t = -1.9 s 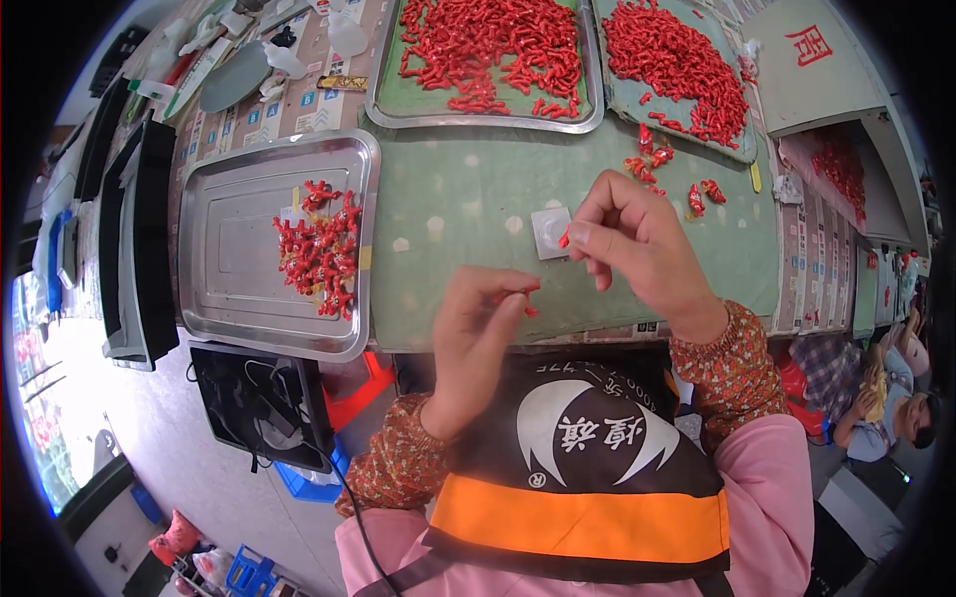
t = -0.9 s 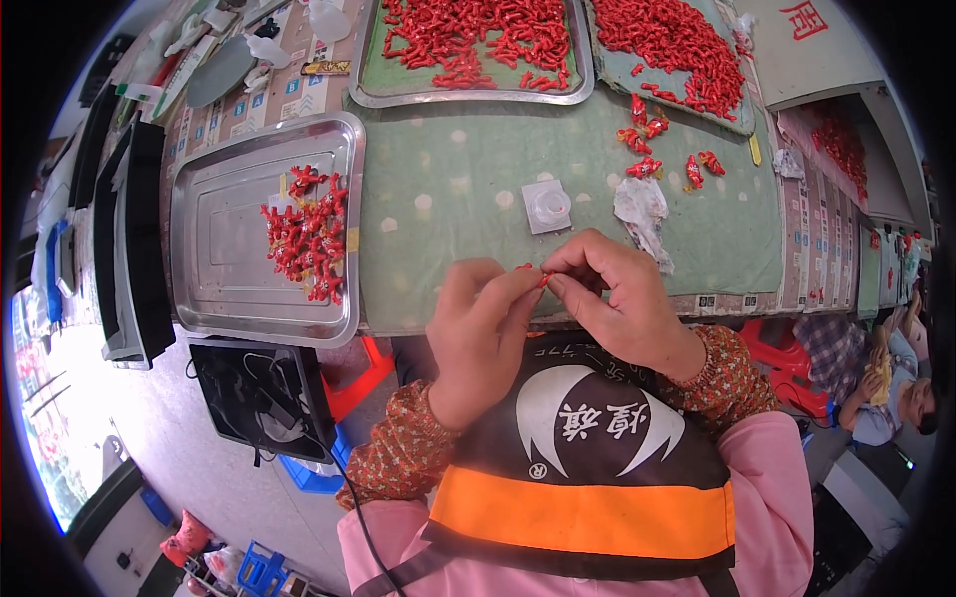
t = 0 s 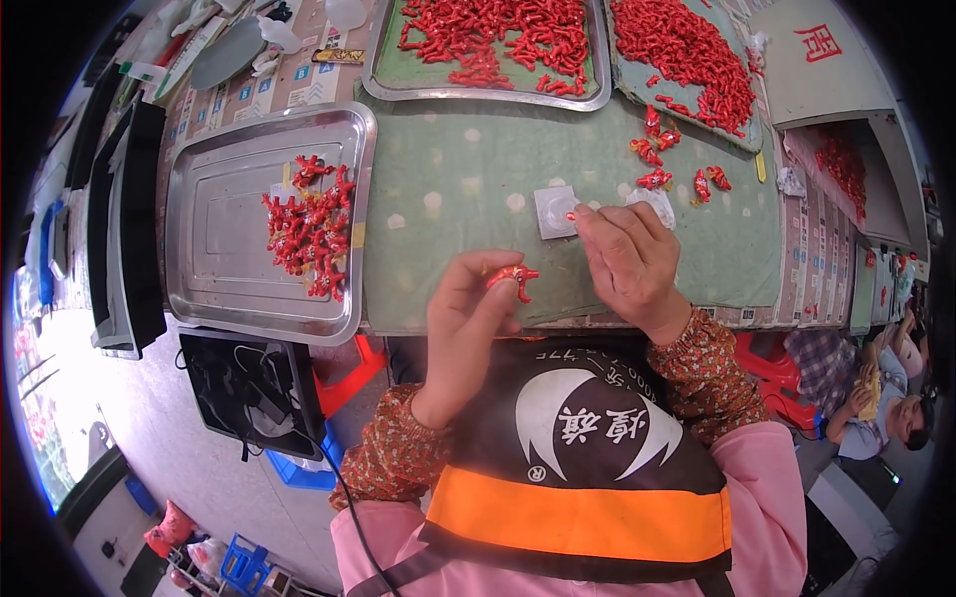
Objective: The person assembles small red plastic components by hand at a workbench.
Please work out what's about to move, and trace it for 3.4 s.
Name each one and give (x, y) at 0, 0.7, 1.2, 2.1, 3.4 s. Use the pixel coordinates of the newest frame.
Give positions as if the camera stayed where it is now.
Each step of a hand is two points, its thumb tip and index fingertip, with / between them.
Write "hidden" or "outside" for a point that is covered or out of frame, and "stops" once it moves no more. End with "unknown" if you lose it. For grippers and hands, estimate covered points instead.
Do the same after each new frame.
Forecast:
red and gold toy figure body: (511, 278) (522, 283) (528, 291) (530, 300) (531, 301)
small red plastic limb: (571, 216) (577, 245) (554, 279) (551, 295) (551, 300)
left hand: (511, 284)/(514, 260) (518, 282)/(526, 265) (519, 292)/(538, 274) (524, 296)/(537, 285) (531, 299)/(540, 291)
right hand: (590, 230)/(583, 210) (594, 239)/(588, 246) (572, 280)/(572, 271) (570, 297)/(571, 286) (570, 299)/(576, 294)

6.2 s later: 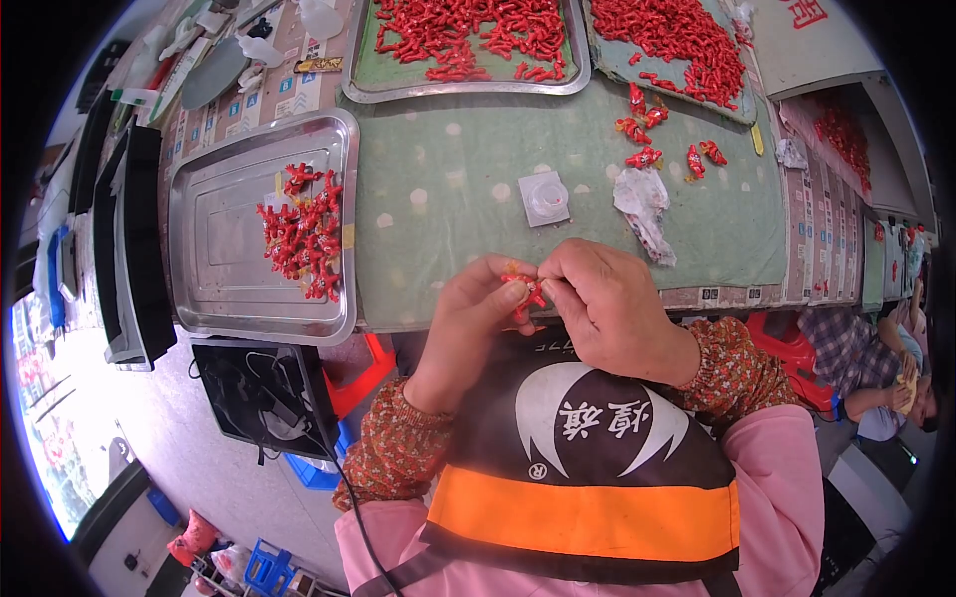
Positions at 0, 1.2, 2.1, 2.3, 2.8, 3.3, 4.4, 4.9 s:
red and gold toy figure body: (523, 288) (522, 292) (517, 295) (510, 301) (516, 290) (518, 289) (256, 238) (254, 239)
left hand: (520, 284)/(530, 275) (517, 308)/(527, 310) (508, 303)/(515, 304) (515, 302)/(505, 284) (510, 291)/(526, 281) (510, 287)/(528, 281) (248, 237)/(246, 235) (250, 246)/(236, 229)
right hand: (557, 281)/(563, 279) (555, 306)/(555, 289) (550, 313)/(550, 297) (556, 303)/(557, 284) (552, 280)/(552, 270) (551, 276)/(555, 273) (671, 153)/(674, 145) (631, 143)/(644, 131)

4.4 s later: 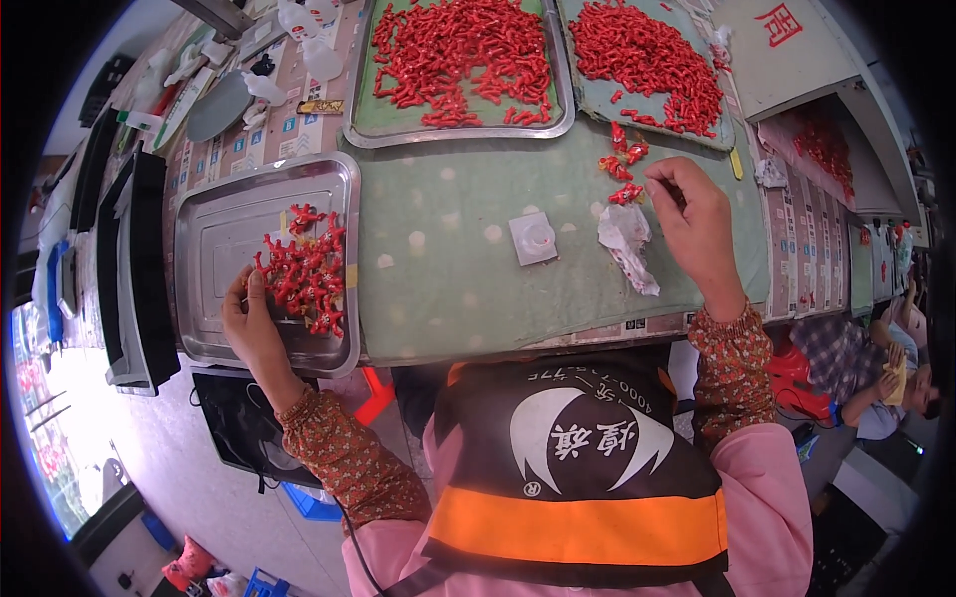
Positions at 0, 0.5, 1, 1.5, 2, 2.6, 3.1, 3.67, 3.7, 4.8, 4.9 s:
red and gold toy figure body: (614, 169) (613, 168) (537, 342) (507, 314) (486, 292) (495, 296) (491, 301) (498, 299) (499, 299) (496, 325) (498, 324)
small red plastic limb: hidden hidden hidden hidden (615, 95) (566, 234) (548, 237) (565, 246) (565, 248) (512, 320) (513, 320)
left hand: (253, 272)/(250, 269) (258, 282)/(244, 264) (513, 314)/(534, 324) (495, 309)/(507, 308) (478, 305)/(493, 285) (490, 305)/(501, 287) (489, 308)/(495, 288) (499, 311)/(501, 291) (499, 310)/(502, 291) (500, 335)/(475, 317) (502, 336)/(475, 318)
right hand: (651, 186)/(654, 178) (614, 178)/(626, 166) (564, 333)/(553, 309) (634, 101)/(631, 94) (620, 98)/(622, 89) (585, 237)/(580, 226) (570, 242)/(564, 228) (577, 246)/(574, 243) (578, 246)/(575, 245) (523, 322)/(524, 316) (524, 323)/(525, 317)

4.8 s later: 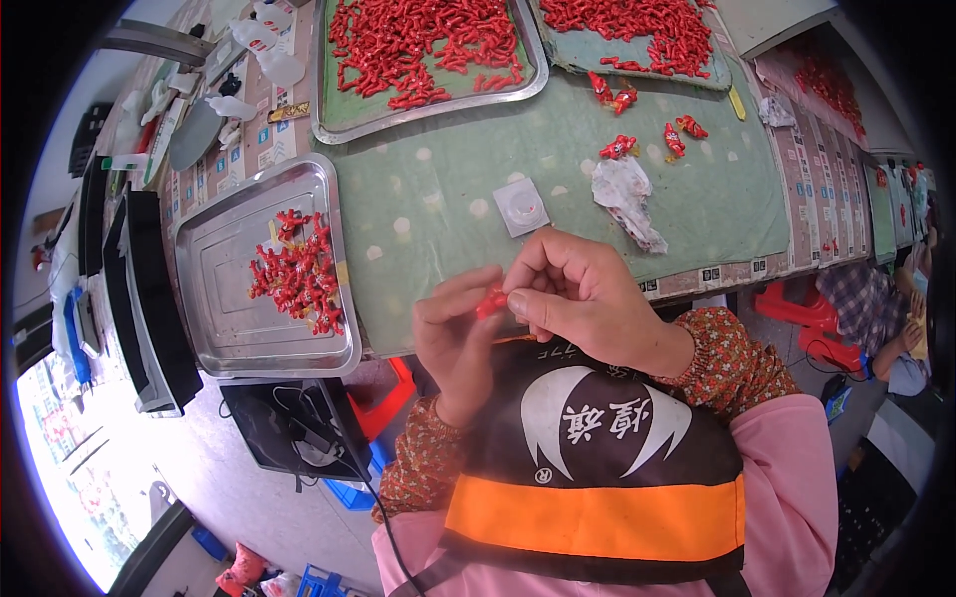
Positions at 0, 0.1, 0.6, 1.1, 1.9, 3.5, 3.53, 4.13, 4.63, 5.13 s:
red and gold toy figure body: (490, 304) (492, 304) (504, 310) (520, 320) (529, 328) (532, 334) (532, 334) (532, 334) (504, 303) (504, 295)
left hand: (498, 314)/(470, 298) (500, 315)/(470, 299) (503, 313)/(490, 305) (507, 318)/(510, 311) (515, 327)/(516, 321) (515, 333)/(520, 323) (515, 333)/(520, 324) (517, 331)/(519, 323) (508, 317)/(493, 299) (504, 310)/(493, 291)
right hand: (517, 299)/(518, 292) (518, 300)/(519, 293) (528, 311)/(530, 304) (536, 314)/(544, 310) (538, 324)/(548, 315) (536, 326)/(550, 320) (536, 326)/(549, 320) (536, 327)/(550, 320) (540, 308)/(535, 297) (533, 297)/(531, 285)

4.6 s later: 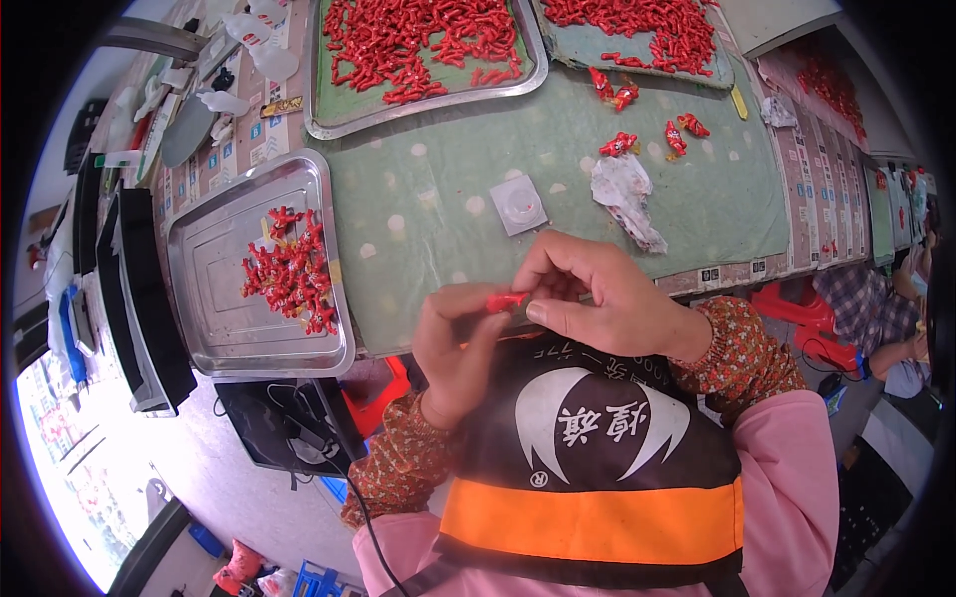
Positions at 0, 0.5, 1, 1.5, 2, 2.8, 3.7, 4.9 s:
red and gold toy figure body: (499, 303) (498, 295) (497, 291) (467, 276) (458, 275) (463, 280) (456, 281) (452, 273)
small red plastic limb: (518, 298) (512, 292) (511, 291) (485, 279) (475, 284) (482, 290) stops
left hand: (503, 317)/(487, 299) (498, 310)/(488, 290) (493, 306)/(486, 292) (463, 286)/(457, 268) (456, 279)/(450, 255) (468, 286)/(455, 263) (453, 283)/(451, 259) (443, 277)/(448, 251)
right hand: (535, 309)/(530, 297) (528, 298)/(526, 286) (527, 298)/(522, 287) (520, 95)/(522, 89) (495, 69)/(496, 64) (485, 75)/(480, 66) (477, 76)/(472, 65) (488, 77)/(487, 72)

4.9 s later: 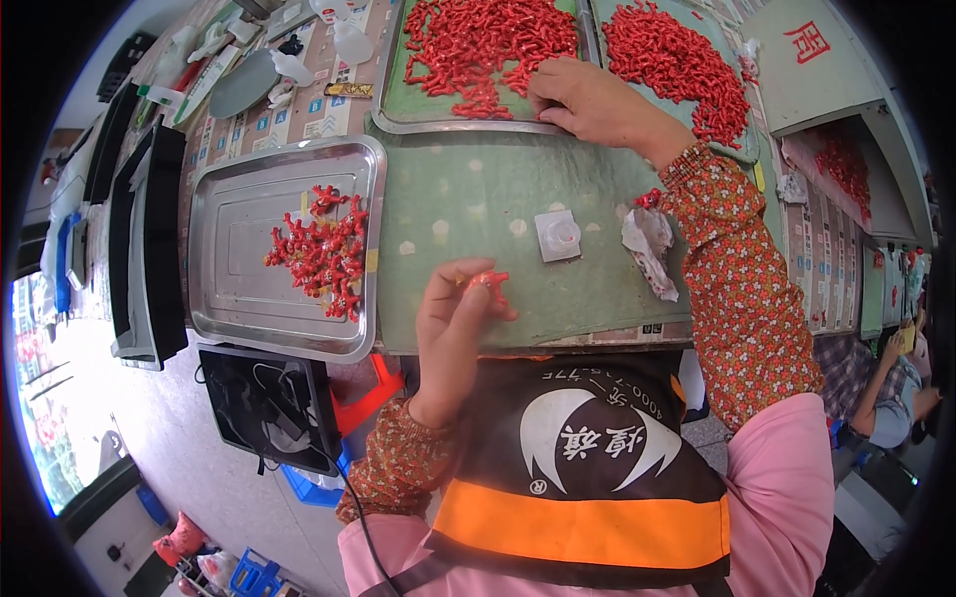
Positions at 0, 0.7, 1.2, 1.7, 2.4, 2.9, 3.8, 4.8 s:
red and gold toy figure body: (487, 285) (495, 287) (497, 290) (498, 293) (499, 293) (509, 295) (531, 310) (534, 315)
small red plastic limb: (506, 310) (509, 311) (512, 312) (515, 311) (511, 312) (519, 316) (537, 331) (536, 339)
small red plastic limb: hidden (584, 178) (598, 242) (586, 241) (572, 240) (592, 239) (555, 304) (553, 316)
left hand: (479, 288)/(486, 264) (487, 293)/(490, 266) (498, 296)/(497, 271) (496, 299)/(501, 272) (497, 298)/(497, 272) (506, 298)/(513, 274) (524, 313)/(538, 290) (531, 318)/(539, 300)
right hand: (549, 112)/(549, 107) (596, 186)/(590, 170) (610, 245)/(602, 231) (605, 241)/(602, 226) (596, 248)/(583, 229) (605, 239)/(602, 234) (573, 303)/(572, 292) (573, 318)/(569, 308)

